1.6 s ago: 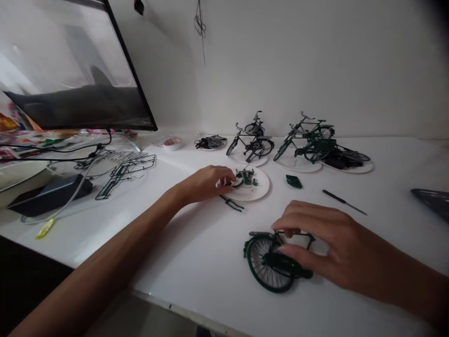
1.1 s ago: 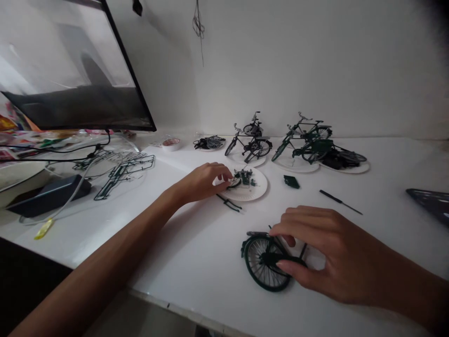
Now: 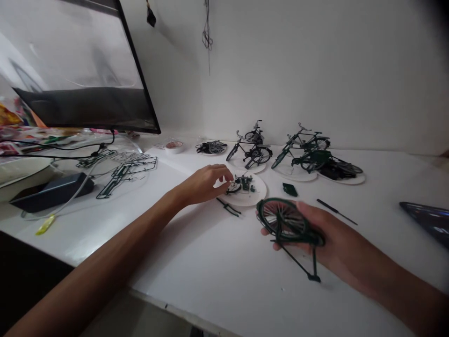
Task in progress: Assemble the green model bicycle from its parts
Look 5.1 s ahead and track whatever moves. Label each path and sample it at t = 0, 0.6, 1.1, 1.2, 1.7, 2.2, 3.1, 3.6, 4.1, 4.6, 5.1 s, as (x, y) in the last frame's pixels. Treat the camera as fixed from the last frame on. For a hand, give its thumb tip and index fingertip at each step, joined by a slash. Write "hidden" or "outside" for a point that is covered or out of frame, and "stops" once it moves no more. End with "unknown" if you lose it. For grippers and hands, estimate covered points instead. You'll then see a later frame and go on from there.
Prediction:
green model bicycle frame with rear wheel: (289, 230) (280, 240) (273, 245) (273, 245) (272, 245) (272, 244) (284, 216) (279, 209) (279, 203) (286, 197) (301, 185)
left hand: (229, 184)/(232, 183) (257, 199)/(254, 202) (269, 214)/(264, 216) (269, 214)/(265, 215) (266, 211)/(263, 215) (268, 211)/(264, 213) (277, 225)/(279, 208) (270, 217)/(272, 203) (263, 209)/(266, 207) (248, 191)/(259, 183) (256, 194)/(254, 191)
right hand: (293, 202)/(268, 209) (273, 220)/(259, 215) (268, 233)/(253, 224) (268, 232)/(253, 225) (266, 231)/(254, 233) (266, 235)/(252, 234) (285, 223)/(287, 215) (286, 215)/(300, 200) (296, 196)/(276, 202) (288, 196)/(281, 200) (296, 185)/(290, 190)

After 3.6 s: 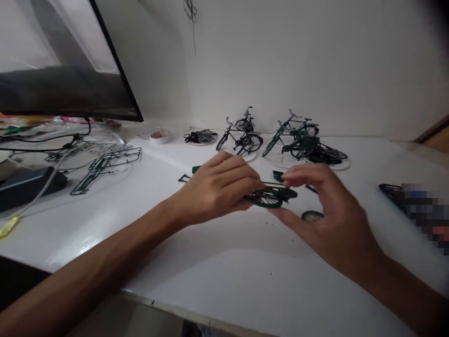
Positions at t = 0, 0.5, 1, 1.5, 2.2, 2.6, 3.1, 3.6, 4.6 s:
green model bicycle frame with rear wheel: (269, 195) (269, 188) (277, 182) (291, 169) (282, 177) (287, 176) (291, 175) (298, 171) (309, 164)
left hand: (260, 203)/(262, 189) (253, 195)/(256, 193) (238, 178)/(250, 170) (246, 181)/(245, 179) (247, 167)/(251, 168) (255, 171)/(254, 164) (258, 188)/(260, 176) (257, 196)/(262, 189) (258, 200)/(258, 198)
right hand: (277, 200)/(290, 184) (287, 180)/(267, 188) (279, 181)/(272, 186) (287, 169)/(281, 175) (279, 178)/(277, 183) (283, 178)/(282, 183) (287, 177)/(284, 182) (295, 173)/(292, 176) (306, 167)/(306, 169)

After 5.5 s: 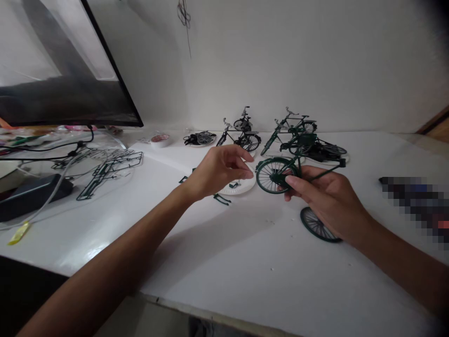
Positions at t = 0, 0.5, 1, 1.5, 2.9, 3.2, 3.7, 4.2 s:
left hand: (254, 175)/(253, 164) (254, 174)/(252, 175) (256, 172)/(254, 173) (257, 173)/(253, 174) (254, 180)/(254, 183) (260, 178)/(255, 184) (253, 173)/(266, 171) (261, 187)/(252, 190)
right hand: (286, 178)/(283, 181) (286, 178)/(284, 187) (287, 178)/(282, 181) (285, 179)/(286, 190) (280, 184)/(280, 187) (283, 180)/(285, 190) (287, 174)/(282, 177) (284, 177)/(284, 183)

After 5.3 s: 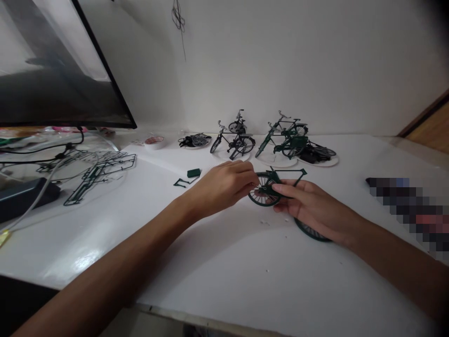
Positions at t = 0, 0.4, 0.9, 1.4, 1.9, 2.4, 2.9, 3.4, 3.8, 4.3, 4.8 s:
left hand: (256, 185)/(258, 190) (229, 161)/(232, 163) (224, 178)/(225, 181) (228, 185)/(231, 185) (228, 184)/(230, 183) (226, 185)/(229, 182) (209, 164)/(211, 165) (210, 168)/(219, 165) (214, 168)/(217, 166) (212, 170)/(216, 167) (201, 175)/(216, 169)
right hand: (271, 183)/(264, 187) (276, 179)/(272, 183) (274, 180)/(273, 184) (274, 180)/(274, 183) (273, 181)/(272, 183) (272, 182)/(273, 184) (272, 182)/(271, 184) (271, 183)/(272, 184) stops

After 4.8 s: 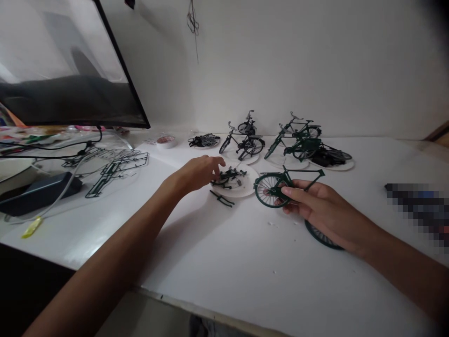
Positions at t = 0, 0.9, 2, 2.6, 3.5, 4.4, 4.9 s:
green model bicycle frame with rear wheel: (281, 187) (281, 187) (280, 188) (281, 189) (289, 184) stops
left hand: (210, 175)/(225, 170) (218, 173)/(226, 167) (224, 167)/(227, 171) (232, 163)/(236, 156) (258, 174)/(256, 161) (274, 182)/(261, 153) (275, 184)/(261, 154)

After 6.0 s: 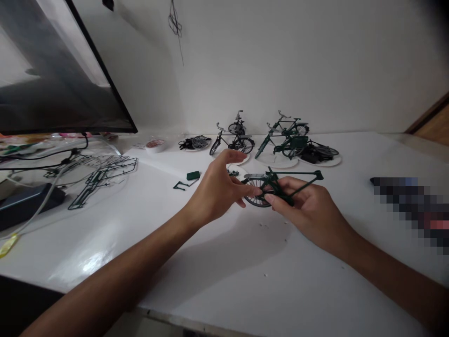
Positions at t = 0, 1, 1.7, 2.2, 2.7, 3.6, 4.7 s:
green model bicycle frame with rear wheel: (274, 187) (265, 196) (264, 201) (266, 198) (265, 198) (265, 198) (274, 183)
left hand: (263, 188)/(247, 162) (243, 186)/(245, 192) (251, 196)/(247, 200) (250, 194)/(251, 200) (247, 193)/(255, 198) (245, 194)/(251, 201) (204, 170)/(210, 172)
right hand: (267, 195)/(265, 193) (265, 192)/(260, 193) (262, 196)/(259, 197) (266, 192)/(265, 194) (264, 192)/(262, 193) (264, 193)/(263, 195) (274, 180)/(274, 184)

